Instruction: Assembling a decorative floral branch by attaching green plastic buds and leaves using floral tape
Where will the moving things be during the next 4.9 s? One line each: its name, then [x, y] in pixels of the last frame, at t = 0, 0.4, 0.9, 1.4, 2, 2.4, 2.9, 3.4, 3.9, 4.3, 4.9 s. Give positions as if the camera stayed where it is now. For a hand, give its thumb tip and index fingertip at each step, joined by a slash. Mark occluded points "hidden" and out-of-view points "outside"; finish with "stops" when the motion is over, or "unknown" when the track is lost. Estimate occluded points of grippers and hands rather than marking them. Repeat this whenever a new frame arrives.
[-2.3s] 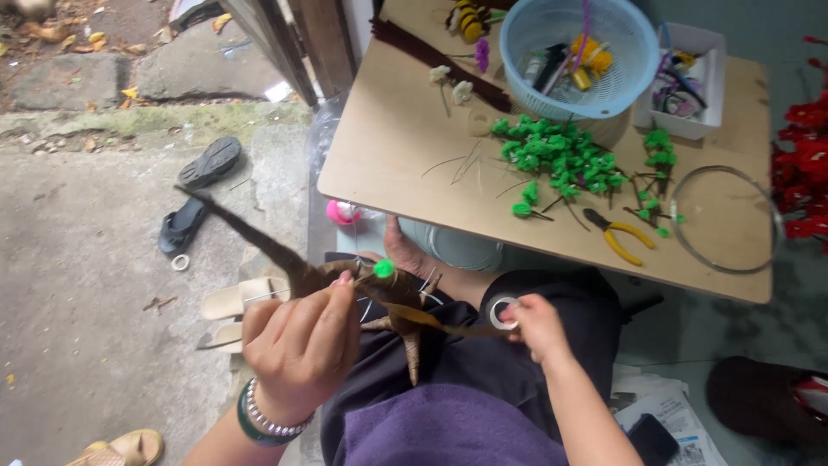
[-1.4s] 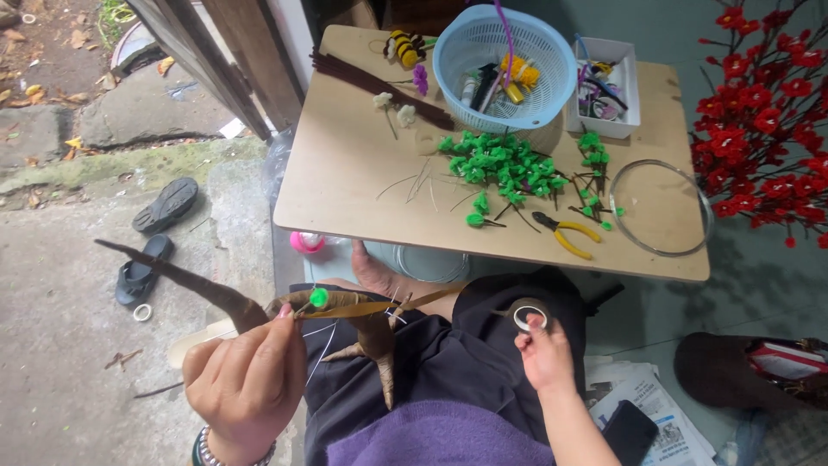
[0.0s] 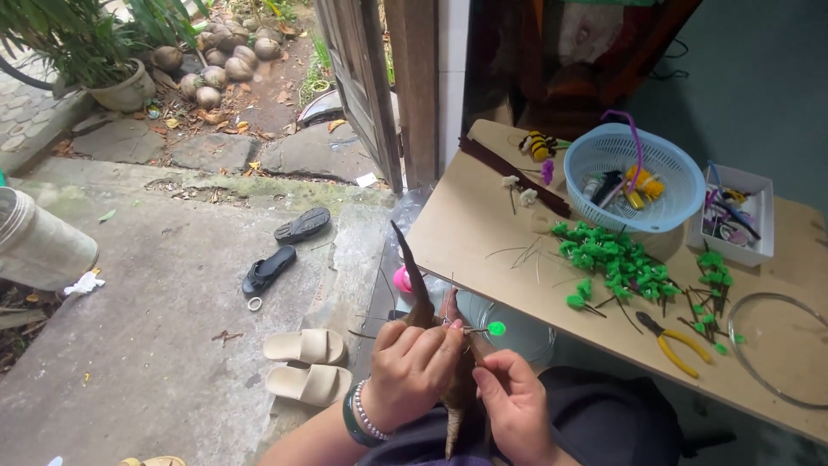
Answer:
brown tape-wrapped branch: [440, 347] [437, 352] [445, 339] [454, 335] [459, 335] [460, 334] [445, 332] [443, 330] [449, 335] [454, 331] [451, 327]
roll of brown floral tape: hidden hidden [527, 415] [473, 336] [509, 386] [512, 393] [507, 392] [503, 392] [499, 392] stops
green bud on a stem: [495, 329] [502, 359] [518, 377] [525, 375] [539, 374] [540, 371] [523, 369] [518, 371] [523, 372] [522, 354] [515, 352]
left hand: [458, 336]/[461, 330] [456, 361]/[467, 351] [468, 365]/[486, 366] [479, 358]/[485, 368] [497, 362]/[505, 357] [501, 360]/[504, 360] [475, 350]/[501, 336] [490, 361]/[491, 359] [495, 361]/[491, 356] [487, 352]/[486, 358] [478, 341]/[484, 340]
right hand: [478, 373]/[481, 371] [505, 345]/[497, 339] [505, 352]/[516, 343] [520, 338]/[516, 327] [542, 338]/[544, 346] [528, 348]/[546, 354] [506, 392]/[497, 380] [504, 377]/[496, 365] [501, 375]/[495, 355] [513, 373]/[506, 338] [498, 363]/[503, 365]

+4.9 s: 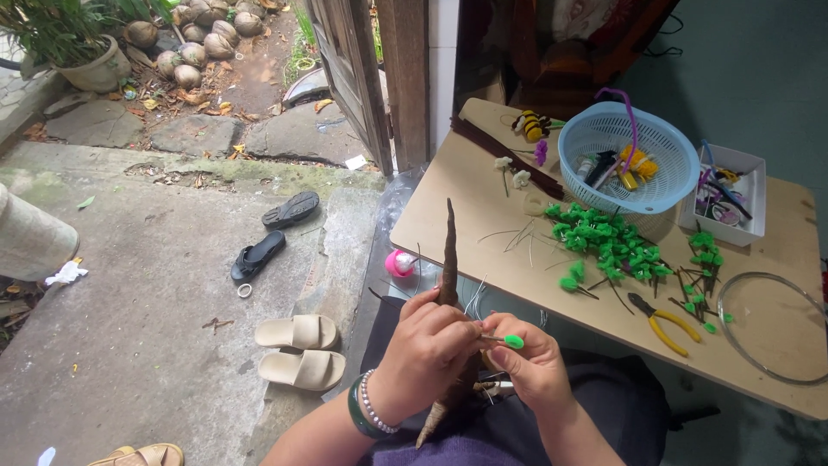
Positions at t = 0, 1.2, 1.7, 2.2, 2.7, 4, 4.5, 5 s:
roll of brown floral tape: [494, 384] [505, 383] [506, 379] [507, 376] hidden [496, 383] [487, 395] [478, 397]
green bud on a stem: [514, 342] [540, 367] [542, 339] [529, 316] [526, 323] [519, 332] [518, 345] [532, 357]
left hand: [476, 331]/[482, 330] [494, 356]/[506, 352] [493, 334]/[517, 320] [485, 319]/[502, 310] [482, 329]/[495, 314] [476, 326]/[484, 325] [476, 338]/[491, 330] [483, 352]/[496, 342]
right hand: [495, 352]/[500, 354] [528, 316]/[518, 316] [505, 383]/[512, 374] [477, 446]/[495, 410] [488, 364]/[486, 365] [507, 357]/[499, 337] [491, 347]/[484, 334] [489, 351]/[490, 348]

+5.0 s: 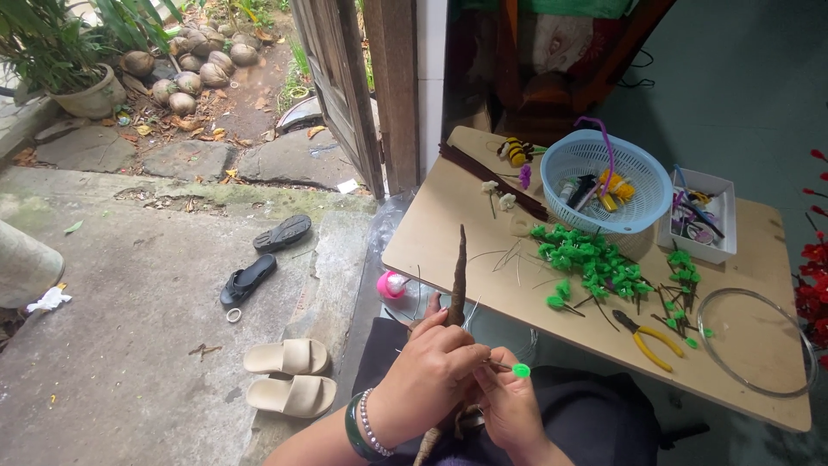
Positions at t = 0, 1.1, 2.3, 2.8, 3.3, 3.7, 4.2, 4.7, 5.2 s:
brown tape-wrapped branch: [453, 329] [471, 340] [466, 344] [457, 340] [453, 361] [438, 319] [439, 330] stops
roll of brown floral tape: [471, 414] [488, 399] [500, 378] [518, 420] [669, 418] [667, 438] [673, 360] [723, 357] [718, 362]
green bud on a stem: [521, 370] hidden [531, 403] [512, 389] [494, 340] [444, 293] [462, 347] [456, 359] [457, 360]
left hand: [474, 367]/[486, 357] [483, 364]/[477, 375] [487, 377]/[503, 383] [467, 367]/[478, 370] [449, 331]/[461, 332] [419, 300]/[419, 296] [434, 342]/[432, 342] [428, 351]/[425, 345] [430, 351]/[426, 346]
right hand: [480, 367]/[482, 365] [494, 356]/[510, 359] [514, 388]/[504, 349] [527, 443]/[526, 436] [667, 445]/[701, 456] [661, 421]/[657, 430] [705, 395]/[698, 370] [758, 379]/[713, 352] [735, 375]/[740, 368]

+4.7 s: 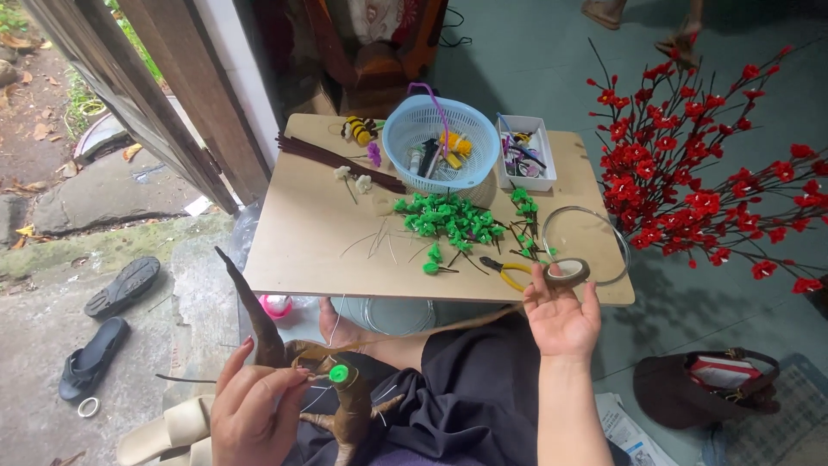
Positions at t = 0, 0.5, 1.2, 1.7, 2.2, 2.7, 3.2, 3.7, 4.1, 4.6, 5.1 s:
brown tape-wrapped branch: [310, 353] [309, 353] [298, 350] [308, 351] [301, 350] [292, 348] [303, 357] [297, 356] [310, 358] [299, 369] [297, 366]
roll of brown floral tape: [565, 272] [564, 277] [557, 282] [596, 292] [650, 294] [605, 289] [611, 285] [614, 312] [642, 300] [586, 285] [569, 265]
green bud on a stem: [338, 374] [340, 374] [324, 369] [337, 373] [319, 363] [306, 352] [298, 349] [269, 339] [303, 343] [266, 361] [283, 376]
left hand: [305, 379]/[298, 375] [308, 378]/[300, 375] [292, 374]/[289, 373] [304, 375]/[301, 372] [291, 370]/[283, 369] [278, 361]/[273, 361] [274, 361]/[264, 362] [251, 354]/[242, 355] [279, 355]/[269, 355] [253, 369]/[239, 374] [265, 380]/[253, 386]
right hand: [591, 281]/[558, 270] [576, 284]/[579, 275] [564, 285]/[578, 274] [606, 286]/[606, 271] [645, 279]/[647, 278] [615, 319]/[613, 280] [596, 317]/[612, 302] [611, 329]/[610, 324] [613, 313]/[631, 310] [623, 303]/[603, 255] [597, 279]/[593, 245]

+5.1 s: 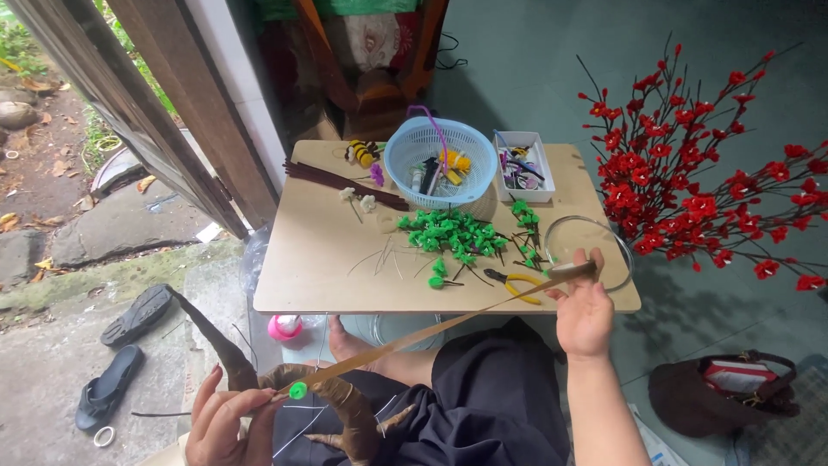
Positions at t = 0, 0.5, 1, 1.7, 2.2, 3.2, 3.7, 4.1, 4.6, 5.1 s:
brown tape-wrapped branch: [310, 379] [299, 374] [296, 372] [296, 371] [302, 372] [307, 371] [310, 381] [308, 386] [321, 395] [333, 383]
roll of brown floral tape: [572, 272] [574, 270] [564, 287] [592, 310] [594, 388] [500, 379] [456, 295] [446, 272] [422, 252] [396, 254]
green bud on a stem: [298, 390] [310, 385] [304, 383] [307, 387] [303, 386] [326, 393] [350, 401] [355, 401] [386, 400] [418, 398]
left hand: [280, 394]/[269, 399] [289, 391]/[279, 394] [283, 392]/[273, 391] [285, 393]/[275, 392] [284, 392]/[275, 394] [296, 398]/[291, 398] [311, 405]/[314, 406] [311, 406]/[316, 408] [333, 406]/[346, 408] [362, 401]/[380, 398]
right hand: [599, 284]/[594, 251] [600, 269]/[578, 265] [583, 280]/[549, 272] [614, 292]/[607, 323] [596, 365]/[550, 399] [494, 390]/[504, 385] [445, 296]/[447, 299] [447, 271]/[447, 256] [428, 238]/[422, 241] [364, 276]/[395, 230]

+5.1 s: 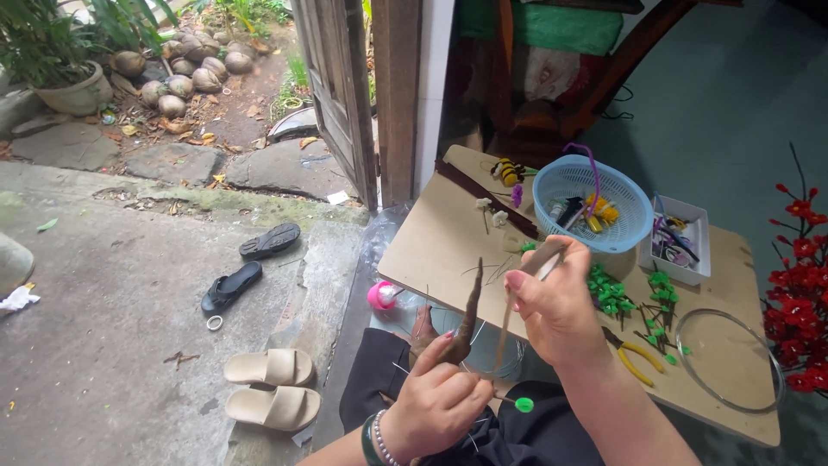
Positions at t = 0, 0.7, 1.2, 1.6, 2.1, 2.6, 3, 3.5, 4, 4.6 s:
brown tape-wrapped branch: [450, 355] [455, 342] [462, 336] [457, 334] [455, 324] [441, 319] [437, 321] [430, 319] [431, 328] [429, 330]
roll of brown floral tape: [545, 268] [555, 239] [517, 232] [494, 259] [500, 304] [468, 449] [482, 445] [503, 427] outside outside
green bud on a stem: [524, 404] [529, 386] [536, 376] [534, 364] [522, 348] [512, 334] [504, 327] [497, 325] [489, 324] [486, 324]
left hand: [472, 382]/[485, 387] [489, 371]/[492, 373] [483, 367]/[499, 366] [485, 359]/[498, 354] [475, 348]/[485, 351] [462, 334]/[479, 330] [460, 327]/[469, 329] [455, 327]/[465, 327] [444, 330]/[456, 324] [441, 327]/[453, 325]
right hand: [510, 276]/[550, 247] [540, 242]/[556, 211] [504, 251]/[515, 207] [463, 281]/[496, 231] [481, 324]/[500, 277] [468, 462]/[468, 406] outside/[479, 413] [500, 443]/[503, 414] outside outside

